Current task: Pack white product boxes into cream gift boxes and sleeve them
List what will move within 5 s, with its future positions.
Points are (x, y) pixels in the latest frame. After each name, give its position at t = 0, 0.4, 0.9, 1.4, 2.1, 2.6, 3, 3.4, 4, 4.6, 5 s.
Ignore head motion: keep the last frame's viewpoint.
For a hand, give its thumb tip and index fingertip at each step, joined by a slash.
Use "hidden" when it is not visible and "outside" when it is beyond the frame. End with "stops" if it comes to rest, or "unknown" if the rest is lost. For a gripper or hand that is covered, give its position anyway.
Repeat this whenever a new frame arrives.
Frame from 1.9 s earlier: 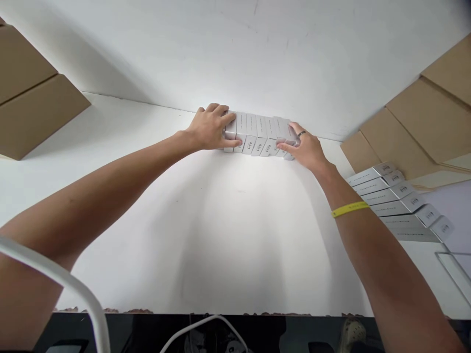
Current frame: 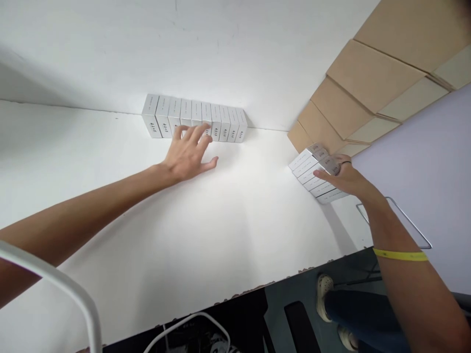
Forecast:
short row of white product boxes: (325, 179) (323, 179) (317, 180) (313, 195) (314, 197) (314, 197) (314, 197) (314, 197) (314, 193) (287, 176) (287, 166)
pair of white product boxes: (309, 161) (309, 161) (309, 161) (309, 161) (309, 161) (294, 161) (285, 161) (281, 187) (284, 182) (258, 169) (258, 159)
left hand: (215, 157)/(211, 143) (237, 173)/(240, 161) (251, 187)/(255, 175) (246, 190)/(250, 177) (246, 190)/(249, 179) (247, 190)/(247, 179) (247, 191)/(248, 179) (253, 196)/(252, 180) (293, 207)/(281, 163) (263, 191)/(256, 154) (253, 177)/(251, 152)

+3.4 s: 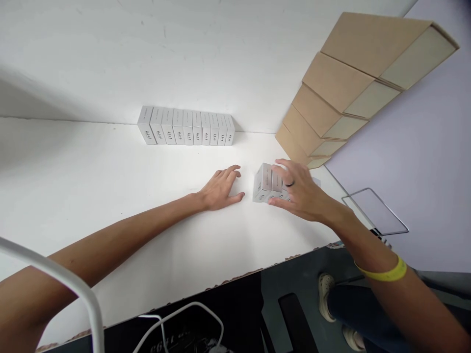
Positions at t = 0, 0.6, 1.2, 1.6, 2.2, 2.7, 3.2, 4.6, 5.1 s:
short row of white product boxes: (296, 186) (297, 187) (273, 174) (270, 164) (269, 159) (265, 144) (254, 131) (257, 133) (257, 134)
pair of white product boxes: (263, 182) (271, 179) (247, 169) (245, 160) (245, 155) (244, 142) (236, 132) stops
left hand: (242, 194)/(241, 180) (278, 202)/(268, 162) (252, 189)/(244, 155) (243, 176)/(239, 154) (241, 169)/(245, 153) (247, 155)/(243, 153) (177, 222)/(190, 199) (137, 180)/(120, 154) (137, 180)/(123, 155)
right hand: (271, 199)/(271, 170) (323, 182)/(303, 182) (291, 165)/(282, 169) (264, 166)/(286, 155) (249, 172)/(272, 159) (245, 153)/(268, 143) (238, 143)/(258, 130) (263, 139)/(267, 137) (269, 140)/(273, 140)

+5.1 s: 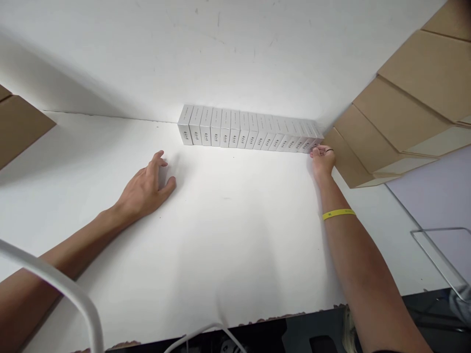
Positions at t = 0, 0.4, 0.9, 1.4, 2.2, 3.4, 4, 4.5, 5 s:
stack of four white product boxes: (199, 126) (199, 126) (199, 126) (200, 126) (198, 124) (192, 180) (211, 232) (213, 239) (215, 237)
left hand: (176, 179)/(164, 153) (176, 180)/(163, 151) (204, 156)/(172, 124) (207, 141)/(176, 115) (211, 142)/(180, 117) (195, 208)/(171, 167) (199, 268)/(202, 205) (210, 287)/(197, 199) (210, 283)/(194, 200)
right hand: (312, 143)/(316, 142) (311, 143)/(315, 142) (306, 153)/(309, 149) (307, 153)/(310, 151) (308, 153)/(311, 151) (298, 158)/(305, 150) (220, 277)/(227, 194) (218, 279)/(228, 207) (221, 285)/(234, 198)

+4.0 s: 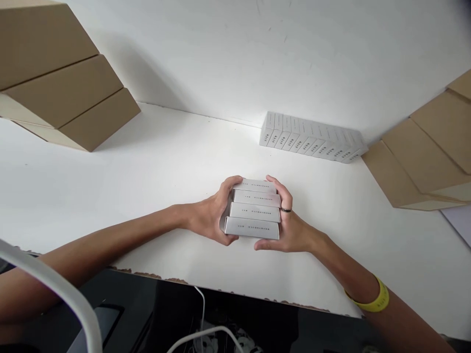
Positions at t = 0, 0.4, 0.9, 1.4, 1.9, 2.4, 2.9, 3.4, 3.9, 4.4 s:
stack of four white product boxes: (254, 209) (256, 214) (256, 214) (255, 212) (257, 212) (252, 201) (207, 169) (148, 138) (147, 149) (147, 149)
left hand: (235, 240)/(251, 184) (244, 257)/(248, 178) (244, 254)/(247, 177) (246, 253)/(247, 182) (247, 249)/(250, 182) (236, 246)/(234, 171) (137, 230)/(106, 203) (131, 229)/(105, 208) (133, 221)/(113, 202) unknown
right hand: (253, 252)/(271, 179) (251, 253)/(275, 189) (253, 258)/(278, 184) (255, 246)/(280, 185) (253, 248)/(277, 185) (262, 235)/(253, 169) (222, 185)/(183, 148) (151, 171)/(112, 152) (257, 154)/(276, 139) (254, 146)/(284, 135)

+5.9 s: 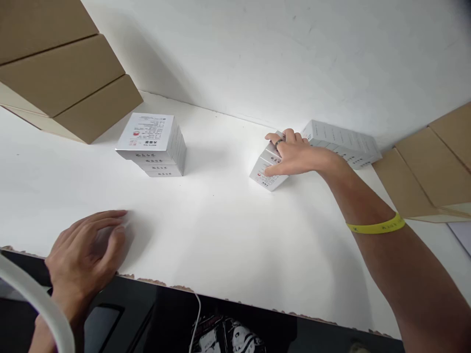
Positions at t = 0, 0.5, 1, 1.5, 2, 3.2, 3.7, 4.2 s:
stack of four white product boxes: (271, 166) (274, 153) (259, 172) (256, 173) (220, 150) (223, 139) stops
cream gift box with hinged lid: hidden hidden hidden hidden hidden outside outside (399, 239)
right hand: (263, 177)/(267, 149) (266, 174)/(291, 139) (257, 196)/(278, 156) (255, 198)/(271, 160) (230, 141)/(228, 141) outside unknown

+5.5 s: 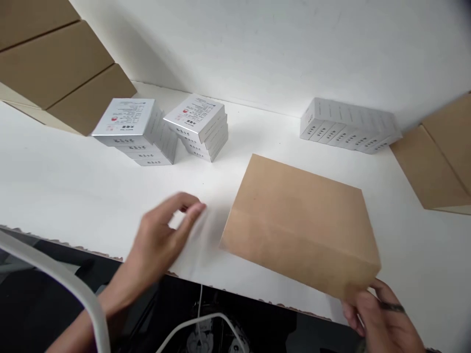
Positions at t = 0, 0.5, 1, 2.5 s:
cream gift box with hinged lid: (302, 224) (302, 209) (302, 192) (302, 210)
white product box: (126, 120) (125, 119) (222, 173) (266, 230)
white product box: (134, 143) (134, 143) (134, 143) (118, 120)
left hand: (198, 204)/(196, 210) (154, 138)/(105, 140) (258, 208)/(266, 154) (121, 119)/(61, 104)

